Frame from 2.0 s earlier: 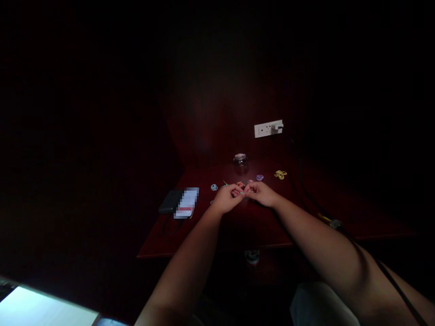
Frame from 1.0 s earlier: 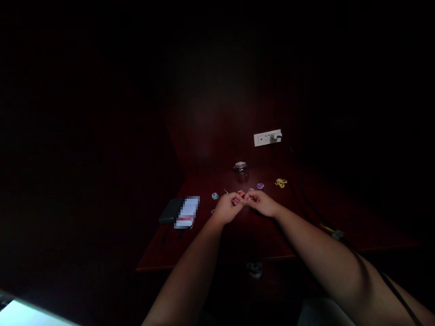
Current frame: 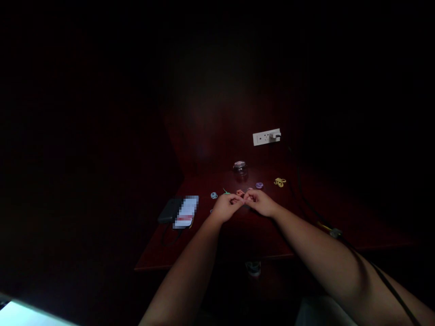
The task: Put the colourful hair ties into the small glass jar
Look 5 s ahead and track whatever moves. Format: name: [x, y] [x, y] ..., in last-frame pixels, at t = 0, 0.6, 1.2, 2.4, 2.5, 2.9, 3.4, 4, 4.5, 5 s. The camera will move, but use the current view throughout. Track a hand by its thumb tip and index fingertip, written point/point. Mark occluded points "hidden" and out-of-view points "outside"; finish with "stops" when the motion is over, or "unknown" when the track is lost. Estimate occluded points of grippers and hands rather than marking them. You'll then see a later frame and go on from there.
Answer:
left hand: [244, 202]/[244, 203] [240, 200]/[241, 199] [241, 201]/[241, 198] [242, 201]/[241, 201] [241, 199]/[240, 200] [236, 192]/[236, 194] [237, 195]/[237, 196] [240, 200]/[240, 200] stops

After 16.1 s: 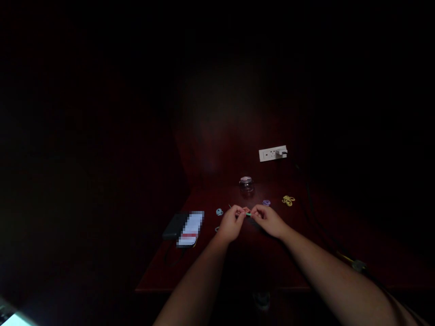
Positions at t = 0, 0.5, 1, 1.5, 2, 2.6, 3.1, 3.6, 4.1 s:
green hair tie: [249, 214] [250, 213] [231, 208] [232, 210] hidden hidden hidden hidden hidden
small glass jar: [247, 187] [247, 187] [247, 187] [247, 187] [247, 187] [248, 183] [249, 182] [246, 183] [252, 234]
left hand: [245, 213]/[245, 215] [247, 213]/[246, 210] [229, 208]/[229, 207] [231, 212]/[231, 209] [227, 214]/[230, 209] [246, 181]/[242, 175] [251, 181]/[247, 175] [246, 181]/[246, 169] [262, 242]/[255, 223]
right hand: [250, 215]/[252, 217] [250, 215]/[253, 217] [253, 215]/[255, 218] [252, 217]/[254, 219] [252, 219]/[253, 221] [249, 218]/[254, 220] [247, 221]/[252, 221] [258, 200]/[263, 206] [255, 260]/[247, 224]

